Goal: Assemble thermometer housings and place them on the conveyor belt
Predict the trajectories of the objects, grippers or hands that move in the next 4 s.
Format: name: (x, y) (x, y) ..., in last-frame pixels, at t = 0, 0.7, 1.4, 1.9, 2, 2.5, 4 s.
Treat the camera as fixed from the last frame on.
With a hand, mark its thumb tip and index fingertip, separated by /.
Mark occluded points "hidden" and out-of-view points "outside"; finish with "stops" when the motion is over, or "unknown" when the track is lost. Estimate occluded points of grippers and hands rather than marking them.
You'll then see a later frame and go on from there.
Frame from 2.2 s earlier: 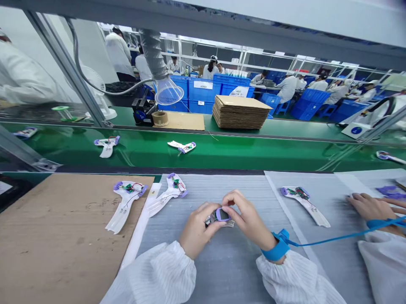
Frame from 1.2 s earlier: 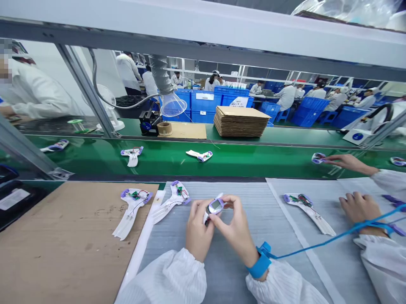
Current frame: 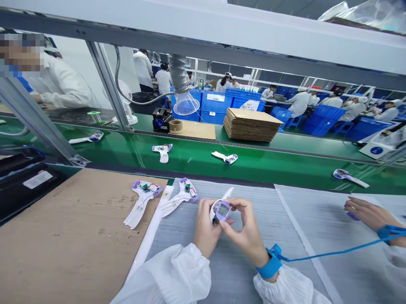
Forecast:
white and purple thermometer housing: (220, 210) (219, 208) (219, 212) (289, 211) (294, 212) hidden (303, 207)
white and purple thermometer housing: (163, 151) (163, 151) (163, 151) (163, 151) (203, 142) (173, 154) (113, 199)
white and purple thermometer housing: (226, 158) (226, 158) (226, 158) (226, 158) (226, 158) (257, 156) (221, 219)
left hand: (227, 216)/(222, 206) (224, 215)/(220, 203) (222, 216)/(225, 210) (217, 172)/(217, 162) (201, 158)/(199, 155) (166, 168)/(169, 166) (225, 217)/(223, 211)
right hand: (224, 220)/(230, 205) (223, 218)/(232, 191) (223, 224)/(224, 198) (302, 214)/(294, 205) (315, 210)/(306, 198) (254, 164)/(251, 164) (226, 215)/(223, 208)

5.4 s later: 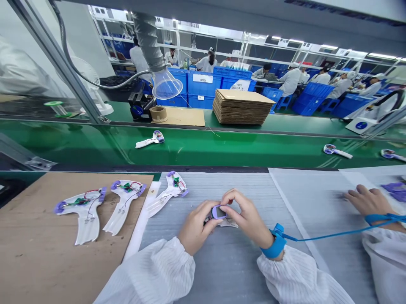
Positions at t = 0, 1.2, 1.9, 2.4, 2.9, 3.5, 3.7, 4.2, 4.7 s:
white and purple thermometer housing: (219, 215) (210, 205) (208, 205) (207, 211) (288, 194) (298, 195) stops
white and purple thermometer housing: (153, 139) (153, 139) (153, 139) (153, 139) (203, 135) (238, 203) (227, 233) (217, 224) (218, 215)
left hand: (222, 218)/(224, 207) (218, 212)/(211, 194) (217, 213)/(209, 199) (216, 216)/(219, 211) (203, 139)/(200, 134) (237, 215)/(235, 207) (221, 211)/(214, 190) (216, 207)/(215, 203) (217, 209)/(216, 203)
right hand: (223, 205)/(223, 207) (212, 213)/(220, 201) (208, 216)/(214, 196) (218, 222)/(212, 200) (303, 201)/(301, 194) (228, 182)/(227, 183) (218, 199)/(217, 203) (221, 211)/(221, 207) (221, 210)/(218, 202)

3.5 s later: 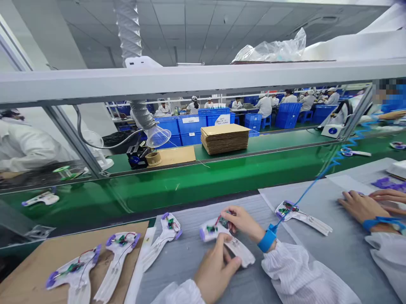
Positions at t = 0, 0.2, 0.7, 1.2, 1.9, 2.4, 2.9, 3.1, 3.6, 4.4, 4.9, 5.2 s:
white and purple thermometer housing: (221, 236) (216, 271) (202, 262) (202, 251) (208, 252) (207, 253) (198, 242) (204, 245) (201, 247) (203, 247) (205, 255) (272, 214)
left hand: (232, 250)/(230, 240) (214, 248)/(207, 226) (210, 245)/(211, 240) (211, 247)/(211, 240) (215, 254)/(216, 242) (215, 254)/(217, 242) (205, 244)/(203, 234) (206, 250)/(207, 235) (214, 252)/(206, 232) (214, 250)/(208, 238) (217, 257)/(217, 249) (174, 230)/(186, 217)
right hand: (220, 214)/(220, 215) (213, 235)/(213, 240) (215, 248)/(215, 243) (214, 247)/(210, 239) (219, 238)/(220, 237) (221, 241)/(219, 245) (213, 243)/(217, 226) (209, 245)/(217, 226) (208, 256)/(212, 236) (206, 260)/(208, 231) (220, 256)/(211, 237) (283, 223)/(279, 216)

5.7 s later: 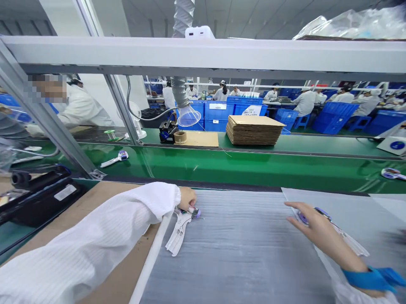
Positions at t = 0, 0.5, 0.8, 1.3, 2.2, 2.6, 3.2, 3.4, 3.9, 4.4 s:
white and purple thermometer housing: (185, 217) (210, 214) (227, 233) (223, 229) (228, 222) (227, 222) (233, 222) (233, 222) (223, 211) (223, 213)
left hand: (186, 209)/(191, 208) (205, 206)/(212, 205) (231, 225)/(230, 220) (227, 214)/(225, 221) (230, 222)/(231, 215) (229, 222)/(231, 214) (233, 226)/(236, 219) (233, 226)/(236, 219) (226, 215)/(225, 207) (230, 222)/(224, 206)
right hand: (288, 215)/(285, 204) (228, 211)/(226, 199) (236, 218)/(231, 222) (229, 220)/(223, 215) (233, 220)/(228, 215) (232, 220)/(229, 214) (238, 214)/(236, 216) (237, 215)/(235, 217) (230, 216)/(234, 209) (227, 222)/(235, 212)

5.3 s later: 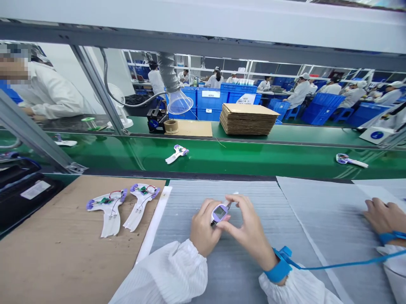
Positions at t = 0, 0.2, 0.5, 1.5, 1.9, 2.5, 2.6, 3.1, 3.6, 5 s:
white and purple thermometer housing: (219, 213) (217, 215) (287, 200) (308, 209) stops
white and purple thermometer housing: (178, 153) (178, 153) (183, 150) (219, 241) (218, 227) (222, 212) (222, 211) (221, 212) (226, 213) (220, 206)
left hand: (225, 214)/(224, 207) (224, 210)/(227, 211) (202, 158)/(199, 151) (221, 228)/(220, 215) (223, 224)/(223, 213) (220, 211)/(221, 203) (220, 211)/(221, 204) (221, 211)/(221, 204) (225, 216)/(226, 206) (221, 212)/(219, 197)
right hand: (219, 222)/(225, 199) (229, 222)/(225, 203) (297, 213)/(294, 204) (219, 218)/(215, 214) (227, 215)/(218, 214) (226, 210)/(223, 201) (227, 210)/(222, 201) (228, 210)/(221, 203) (233, 205)/(233, 206) (222, 208)/(231, 197)

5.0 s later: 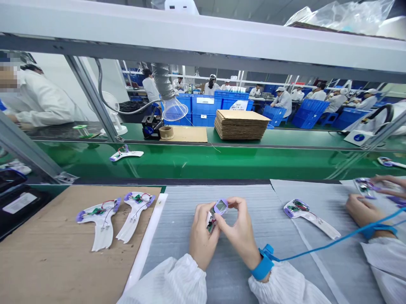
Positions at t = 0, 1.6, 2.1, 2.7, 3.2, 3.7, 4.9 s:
white and purple thermometer housing: (216, 213) (210, 221) (253, 218) (306, 214) stops
white and purple thermometer housing: (125, 154) (125, 154) (160, 154) (195, 168) (216, 233) (217, 221) (222, 220)
left hand: (218, 218)/(216, 203) (222, 225)/(222, 219) (169, 148)/(166, 145) (198, 171)/(195, 164) (218, 215)/(218, 218) (218, 221)/(219, 213) (221, 226)/(224, 217)
right hand: (219, 214)/(227, 203) (219, 236)/(218, 209) unknown

